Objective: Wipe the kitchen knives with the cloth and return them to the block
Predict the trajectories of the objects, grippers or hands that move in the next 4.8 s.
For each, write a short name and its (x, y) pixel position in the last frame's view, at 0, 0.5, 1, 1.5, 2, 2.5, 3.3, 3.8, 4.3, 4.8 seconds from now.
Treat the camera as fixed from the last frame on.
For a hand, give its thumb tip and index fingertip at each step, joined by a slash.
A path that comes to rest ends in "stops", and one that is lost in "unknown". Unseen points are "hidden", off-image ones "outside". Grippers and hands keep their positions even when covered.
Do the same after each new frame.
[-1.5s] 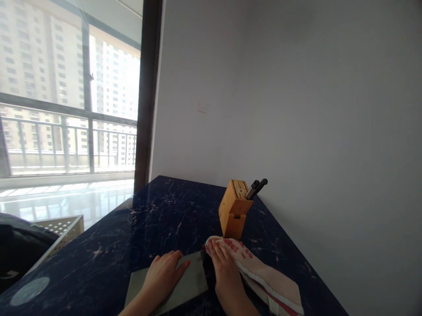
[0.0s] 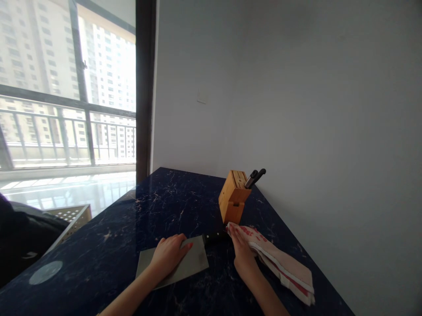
cleaver with black handle: (190, 255) (191, 255) (178, 234) (213, 243) (280, 158) (267, 155) (256, 154) (238, 164) stops
pale pink cloth with red print: (272, 258) (261, 256) (255, 260) (245, 256) stops
left hand: (190, 241)/(187, 243) (189, 242)/(186, 244) (176, 221)/(174, 227) (195, 233)/(199, 223) (189, 242)/(193, 229) (186, 247)/(189, 232) stops
right hand: (241, 251)/(230, 225) (223, 252)/(213, 231) (217, 259)/(213, 237) (240, 214)/(232, 219) (302, 136)/(292, 142) (283, 128)/(277, 138) (263, 127)/(263, 139) (236, 150)/(242, 155) unknown

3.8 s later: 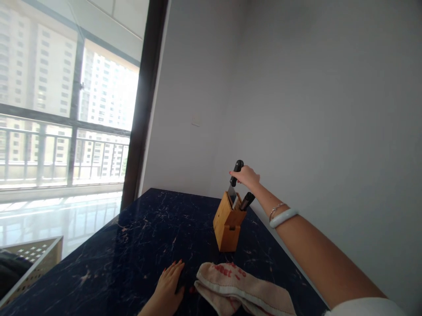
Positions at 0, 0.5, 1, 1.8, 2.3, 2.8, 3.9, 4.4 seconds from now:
pointed knife with steel and black handle: (245, 202) (245, 202) (245, 203) (274, 208) (203, 255) (174, 251) (196, 269) (202, 277)
pale pink cloth with red print: (243, 289) (243, 289) (243, 289) (243, 289) (243, 289) (252, 299) (270, 299) (266, 304)
left hand: (177, 288)/(184, 266) (177, 288)/(184, 266) (177, 286)/(185, 266) (178, 287)/(184, 267) (205, 278)/(205, 263) (186, 264)/(185, 261) (193, 279)/(193, 283) (194, 291)/(196, 292)

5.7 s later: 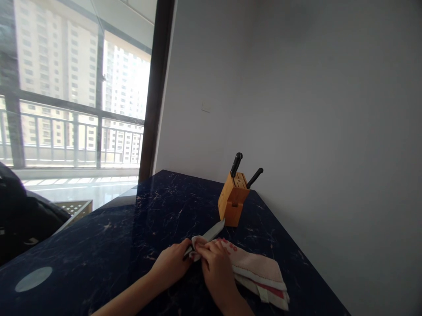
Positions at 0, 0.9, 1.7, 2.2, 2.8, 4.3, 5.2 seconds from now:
pointed knife with steel and black handle: (204, 239) (205, 237) (204, 243) (203, 243) (201, 242) (203, 249) (204, 249)
pale pink cloth with red print: (245, 267) (247, 267) (256, 269) (254, 269) (254, 268) (265, 270) (268, 270)
right hand: (204, 254)/(193, 242) (208, 252)/(197, 239) (218, 244)/(212, 236) (214, 247)/(208, 241) (215, 258)/(206, 236) (234, 250)/(228, 228) (236, 250)/(230, 229)

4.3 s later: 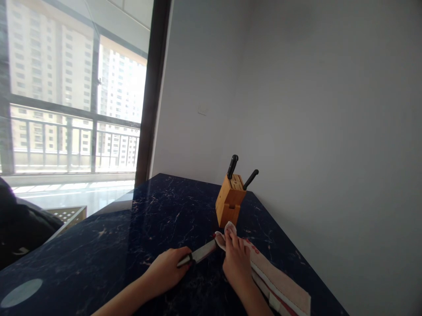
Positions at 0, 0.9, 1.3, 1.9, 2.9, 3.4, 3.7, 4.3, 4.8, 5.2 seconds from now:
pointed knife with steel and black handle: (201, 253) (202, 253) (201, 253) (199, 248) (200, 242) stops
pale pink cloth with red print: (264, 271) (266, 272) (264, 271) (256, 267) (241, 271) (248, 273) (243, 274) stops
right hand: (233, 253)/(226, 231) (234, 253)/(228, 231) (231, 254)/(223, 234) (222, 263)/(212, 239) (196, 274)/(190, 249) (208, 264)/(202, 241) (199, 272)/(194, 247) (199, 271)/(194, 247) (205, 267)/(199, 244) (199, 269)/(194, 246)

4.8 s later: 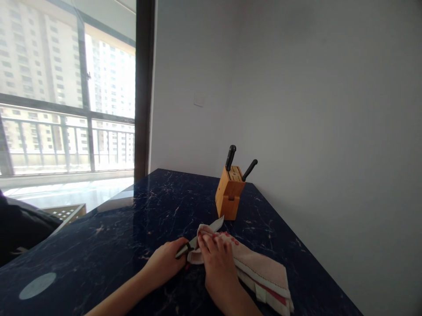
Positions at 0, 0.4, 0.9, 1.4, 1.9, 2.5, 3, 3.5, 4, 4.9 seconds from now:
pointed knife with steel and black handle: (197, 240) (198, 237) (197, 239) (197, 240) (197, 239) (195, 237) (195, 234) (195, 234) (198, 234) (198, 228)
pale pink cloth with red print: (246, 264) (243, 263) (244, 263) (248, 262) (246, 261) (244, 262) (242, 261) (243, 261) (245, 263) (238, 261)
left hand: (184, 254)/(190, 252) (184, 254)/(190, 252) (184, 254)/(190, 252) (184, 254)/(190, 253) (184, 254)/(191, 252) (185, 252)/(190, 251) (187, 248)/(190, 248) (187, 248)/(190, 247) (188, 249)/(185, 247) (177, 245)/(181, 243)
right hand: (204, 259)/(198, 236) (198, 261)/(193, 238) (198, 262)/(193, 240) (207, 254)/(200, 235) (206, 256)/(198, 235) (202, 258)/(197, 235) (200, 260)/(196, 236) (202, 259)/(197, 234) (211, 255)/(204, 229) (202, 266)/(194, 233)

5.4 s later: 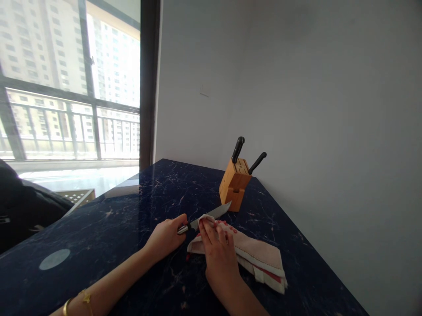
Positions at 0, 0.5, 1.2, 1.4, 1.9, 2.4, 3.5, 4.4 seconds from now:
right hand: (208, 248)/(201, 222) (217, 243)/(208, 217) (212, 247)/(201, 223) (210, 247)/(199, 223) (214, 244)/(204, 220) (215, 243)/(205, 218) (218, 244)/(207, 216) (214, 254)/(201, 218)

